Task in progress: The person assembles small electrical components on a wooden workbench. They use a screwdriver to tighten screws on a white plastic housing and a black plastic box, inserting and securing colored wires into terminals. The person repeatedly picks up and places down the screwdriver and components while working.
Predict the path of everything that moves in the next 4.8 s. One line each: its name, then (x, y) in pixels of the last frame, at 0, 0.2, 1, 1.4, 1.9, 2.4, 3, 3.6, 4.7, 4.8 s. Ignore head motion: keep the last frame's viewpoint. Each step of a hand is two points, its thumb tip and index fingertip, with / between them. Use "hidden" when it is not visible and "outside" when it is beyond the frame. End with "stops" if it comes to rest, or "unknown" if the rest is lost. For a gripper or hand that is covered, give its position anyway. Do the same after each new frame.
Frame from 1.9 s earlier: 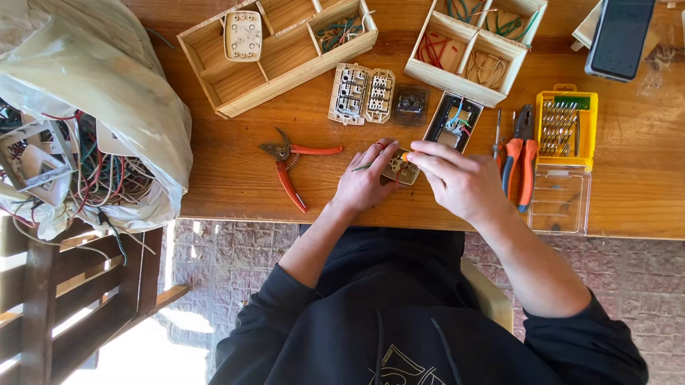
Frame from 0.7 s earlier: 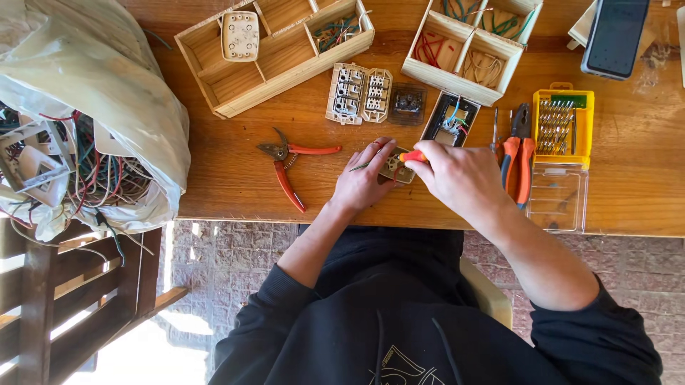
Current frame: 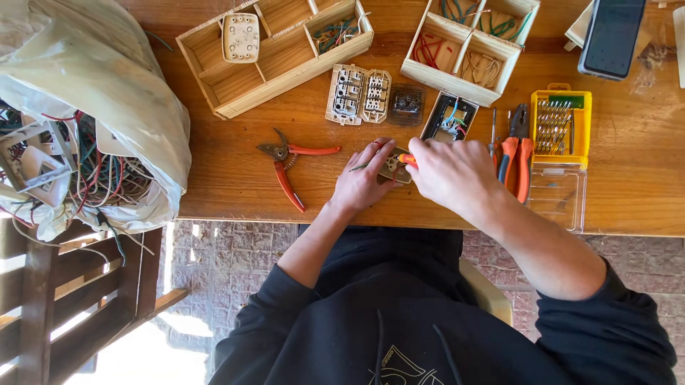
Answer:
right hand: (415, 168)/(421, 155) (409, 165)/(425, 163) (410, 161)/(423, 166) (400, 153)/(426, 177) (401, 155)/(416, 137) (404, 162)/(401, 156) (402, 161)/(410, 150) (408, 165)/(411, 159) (408, 162)/(402, 149) (410, 161)/(400, 151)

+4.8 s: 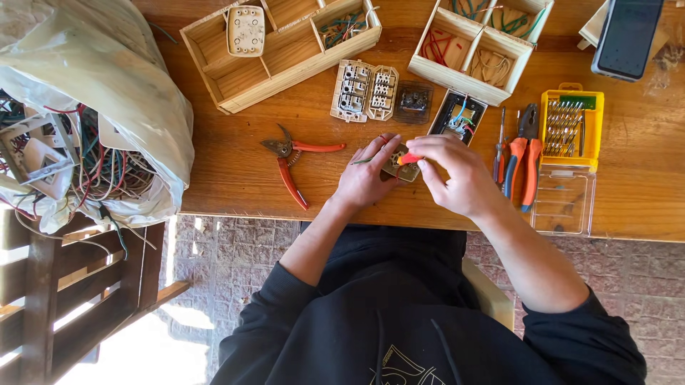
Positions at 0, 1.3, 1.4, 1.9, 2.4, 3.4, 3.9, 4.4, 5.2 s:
orange-red handled screwdriver: (408, 158) (404, 162) (403, 161) (405, 160) (405, 163) (406, 166) (407, 163) (447, 139) (422, 166)
white plastic housing with terminals: (401, 165) (399, 164) (398, 164) (401, 164) (400, 162) (400, 161) (400, 162) (404, 161) (397, 147)
left hand: (397, 183)/(401, 136) (398, 183)/(400, 136) (397, 182)/(400, 135) (399, 183)/(401, 136) (398, 182)/(400, 136) (400, 183)/(400, 136) (400, 182)/(400, 135) (404, 184)/(399, 134) (404, 184)/(374, 125)
right hand: (416, 161)/(406, 151) (410, 164)/(406, 159) (409, 166)/(404, 161) (415, 159)/(407, 157) (412, 169)/(411, 162) (408, 174)/(410, 168) (413, 165)/(405, 160) (466, 150)/(471, 141) (443, 165)/(442, 165)

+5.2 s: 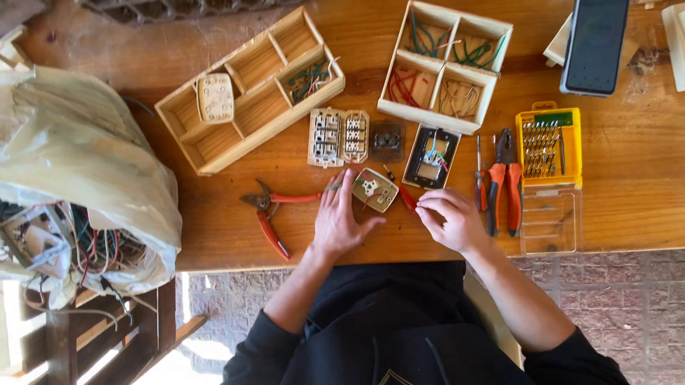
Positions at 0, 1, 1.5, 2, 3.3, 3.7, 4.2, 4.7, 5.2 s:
short blue-green wire: hidden hidden hidden (456, 52) (378, 227) (388, 243) (380, 233) (378, 225) (376, 220)
left hand: (385, 224)/(348, 171) (383, 210)/(346, 170) (383, 210)/(346, 170) (389, 219)/(344, 168) (368, 239)/(373, 226) (382, 247)/(379, 245) (380, 237)/(377, 233) (370, 227)/(368, 228) (375, 225)/(373, 218)
right hand: (419, 205)/(418, 206) (451, 25)/(456, 40) (455, 23)/(467, 30) (472, 57)/(473, 50) (387, 232)/(389, 228) (390, 242)/(394, 244) (386, 236)/(387, 235) (382, 228)/(384, 225) (379, 218)/(378, 219)

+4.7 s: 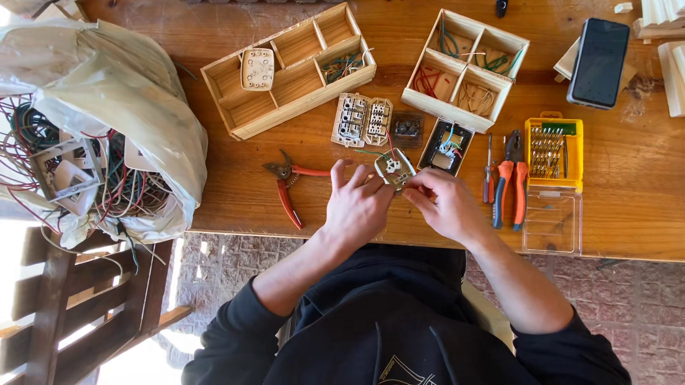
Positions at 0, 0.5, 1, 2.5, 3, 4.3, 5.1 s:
short blue-green wire: (399, 190) (397, 188) (399, 188) (402, 205) (387, 197) stops
left hand: (392, 192)/(389, 192) (395, 194)/(393, 189) (396, 200)/(393, 193) (392, 203)/(393, 206) (377, 190)/(377, 180) (382, 203)/(380, 199) (386, 201)/(380, 195)
right hand: (403, 192)/(405, 191) (401, 184)/(400, 184) (403, 186)/(403, 185) (410, 196)/(420, 226) (398, 203)/(394, 196) (393, 196)/(393, 194) (389, 194)/(390, 193)

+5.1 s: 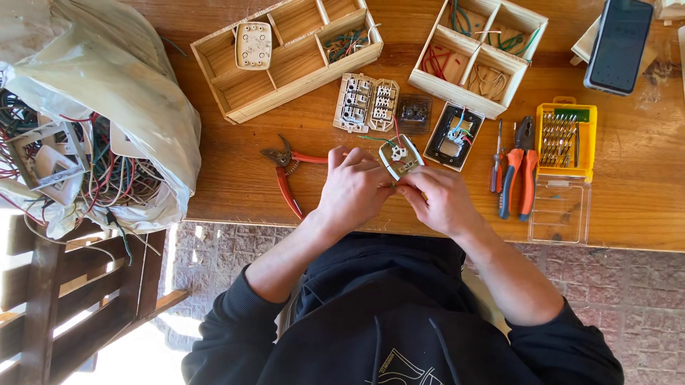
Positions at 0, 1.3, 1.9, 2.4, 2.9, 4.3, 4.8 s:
white plastic housing with terminals: (401, 157) (399, 157) (396, 161) (394, 160) (393, 162) (391, 169) (395, 171)
short blue-green wire: (394, 186) (376, 161) (382, 177) (381, 174) (380, 177) (370, 170) (374, 169)
left hand: (393, 191)/(387, 185) (368, 166)/(373, 161) (382, 184)/(383, 177) (378, 183)/(379, 179) (378, 181)/(379, 177) (371, 173)/(371, 171) (374, 174)/(373, 172)
right hand: (398, 185)/(399, 183) (394, 179)/(414, 148) (393, 186)/(421, 161) (397, 183)/(416, 162) (397, 183)/(413, 163) (394, 188)/(404, 169) (395, 199)/(407, 154)

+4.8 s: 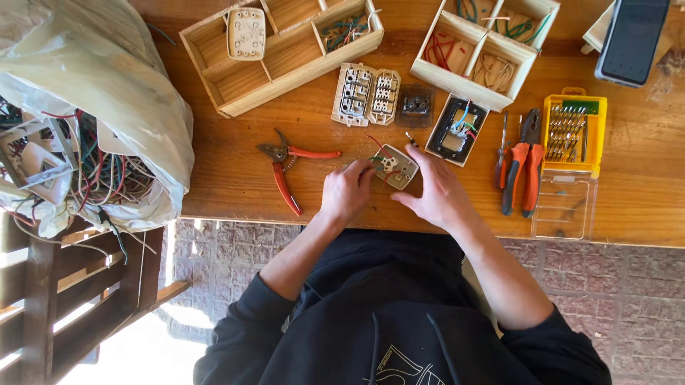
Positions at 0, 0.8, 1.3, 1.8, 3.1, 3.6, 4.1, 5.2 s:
orange-red handled screwdriver: (413, 142) (418, 173) (384, 173) (341, 179) (356, 170) (409, 175) (405, 185) (388, 183)
short blue-green wire: (374, 165) (372, 169) (370, 170) (369, 172) hidden (381, 178) (382, 181) (377, 183)
left hand: (373, 170)/(372, 168) (374, 173)/(371, 163) (373, 170)/(375, 164) (376, 170)/(377, 167) (413, 189)/(372, 155) (397, 185)/(382, 153) (397, 183)/(382, 154) (396, 180)/(379, 153)
right hand: (395, 196)/(407, 150) (440, 162)/(442, 149) (414, 162)/(411, 148) (395, 160)/(387, 153) (401, 165)/(401, 158) (432, 187)/(437, 175) (411, 194)/(430, 199) (400, 193)/(414, 181)

